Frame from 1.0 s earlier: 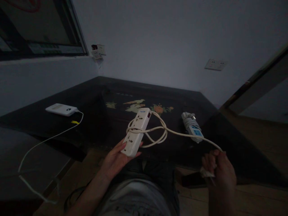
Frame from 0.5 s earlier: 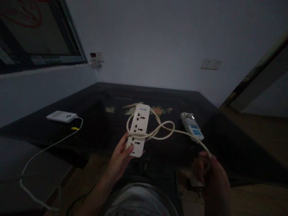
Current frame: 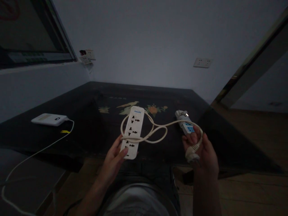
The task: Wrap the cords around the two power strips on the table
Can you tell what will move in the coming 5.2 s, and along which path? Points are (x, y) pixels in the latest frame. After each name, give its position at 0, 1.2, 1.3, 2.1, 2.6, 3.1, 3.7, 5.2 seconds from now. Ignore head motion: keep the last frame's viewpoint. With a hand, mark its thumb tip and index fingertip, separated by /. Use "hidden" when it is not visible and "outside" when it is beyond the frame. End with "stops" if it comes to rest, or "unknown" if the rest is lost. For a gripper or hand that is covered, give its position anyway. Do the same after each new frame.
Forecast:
white Philips power strip: (133, 132) (136, 136) (139, 137) (129, 129) (130, 130) (128, 132) (125, 130) (141, 150)
left hand: (129, 147)/(125, 133) (130, 153)/(127, 137) (129, 155)/(128, 138) (126, 143)/(123, 132) (126, 143)/(125, 133) (123, 143)/(125, 134) (111, 146)/(115, 133) (115, 163)/(125, 145)
right hand: (203, 133)/(193, 129) (200, 132)/(197, 131) (192, 129)/(190, 130) (160, 161)/(154, 157) (160, 153)/(153, 153) (226, 150)/(205, 149) (231, 144)/(223, 151) (164, 133)/(161, 136)

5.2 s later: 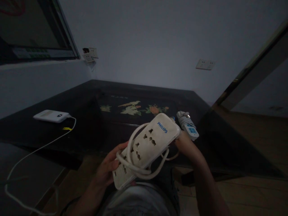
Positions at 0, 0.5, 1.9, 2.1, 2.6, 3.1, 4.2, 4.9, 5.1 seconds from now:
white Philips power strip: (144, 150) (139, 131) (138, 130) (138, 130) (136, 131) (134, 130) (146, 141) stops
left hand: (119, 161)/(129, 144) (126, 144)/(127, 134) (130, 142)/(127, 135) (129, 143)/(127, 136) (129, 141)/(127, 136) (124, 140)/(125, 134) (138, 159)/(134, 133) (141, 155)/(131, 131) (144, 155)/(130, 132)
right hand: (167, 133)/(164, 136) (160, 140)/(151, 142) (156, 144)/(162, 135) (159, 143)/(161, 139) (163, 146)/(159, 143) (197, 143)/(195, 141) (145, 134)/(142, 128) (140, 133)/(137, 126) (141, 131)/(138, 125)

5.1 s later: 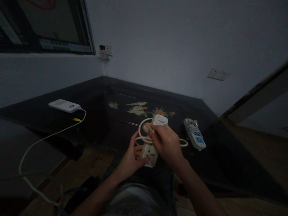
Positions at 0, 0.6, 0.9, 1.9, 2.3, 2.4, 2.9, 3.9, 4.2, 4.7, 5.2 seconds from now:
left hand: (151, 158)/(138, 132) (149, 156)/(140, 133) (151, 157)/(140, 134) (148, 159)/(138, 133) (148, 159)/(139, 134) (147, 159)/(140, 134) (146, 157)/(138, 132) (149, 163)/(139, 136) stops
right hand: (151, 133)/(149, 127) (150, 130)/(148, 125) (154, 130)/(151, 125) (155, 126)/(152, 126) (156, 128)/(151, 128) (156, 128)/(151, 128) (152, 133)/(149, 127) (152, 133)/(149, 127) (152, 132)/(149, 128) (150, 130)/(148, 130) (151, 132)/(150, 131)

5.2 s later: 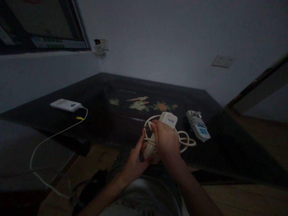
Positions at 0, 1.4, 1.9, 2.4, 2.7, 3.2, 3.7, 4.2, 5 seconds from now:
white Philips power strip: (159, 137) (144, 125) (119, 105) (119, 107) (119, 106) (119, 106) (120, 105) (120, 105) (118, 107)
power strip with blue sockets: (198, 125) (198, 125) (198, 125) (198, 125) (198, 125) (198, 125) (200, 126) (197, 126) (178, 121)
left hand: (154, 156)/(142, 130) (141, 138)/(128, 121) (117, 110)/(106, 100) (114, 110)/(113, 104) (115, 112)/(113, 105) (121, 118)/(123, 104) (118, 115)/(122, 104) (117, 115)/(121, 104) (147, 133)/(147, 119)
right hand: (153, 125)/(152, 125) (160, 124)/(154, 120) (174, 139)/(170, 138) (171, 144)/(167, 143) (175, 146)/(171, 145) (177, 146)/(173, 145) (200, 135)/(203, 128) (190, 124)/(202, 112) (173, 122)/(192, 110)

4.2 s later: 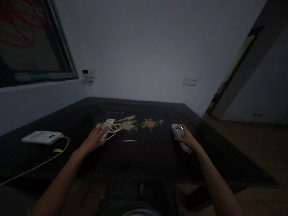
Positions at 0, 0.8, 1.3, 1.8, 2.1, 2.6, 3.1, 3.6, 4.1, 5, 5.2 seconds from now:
power strip with blue sockets: (182, 137) (162, 137) (148, 145) (149, 153) (149, 156) (149, 156) (148, 155) (147, 153) (147, 157) (135, 148) (137, 150)
left hand: (104, 140)/(108, 127) (135, 155)/(134, 139) (146, 172)/(145, 152) (148, 172)/(145, 160) (144, 169)/(145, 164) (143, 168)/(142, 167) (142, 166)/(140, 166) (140, 164)/(138, 161) (138, 167)/(137, 159) (127, 157)/(125, 153) (129, 159)/(127, 155)
right hand: (176, 137)/(183, 125) (157, 139)/(172, 125) (157, 147)/(162, 132) (158, 149)/(159, 141) (158, 149)/(160, 143) (160, 149)/(161, 143) (160, 148)/(160, 143) (161, 147)/(162, 142) (162, 147)/(163, 144) (165, 153)/(164, 147) (167, 151)/(167, 145)

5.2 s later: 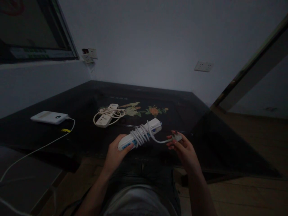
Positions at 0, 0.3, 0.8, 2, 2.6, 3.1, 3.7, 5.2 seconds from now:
power strip with blue sockets: (140, 135) (142, 138) (138, 136) (144, 124) (151, 149) (144, 122) (151, 144) (157, 159)
left hand: (133, 143)/(130, 139) (134, 145)/(132, 141) (127, 142)/(127, 139) (135, 131)/(132, 129) (140, 151)/(138, 147) (135, 129)/(132, 126) (140, 146)/(139, 141) (137, 154)/(139, 143)
right hand: (172, 139)/(172, 133) (180, 135)/(179, 130) (186, 134)/(187, 129) (179, 143)/(172, 137) (191, 124)/(194, 119) (181, 136)/(176, 131) (204, 120)/(199, 115) (178, 114)/(180, 108)

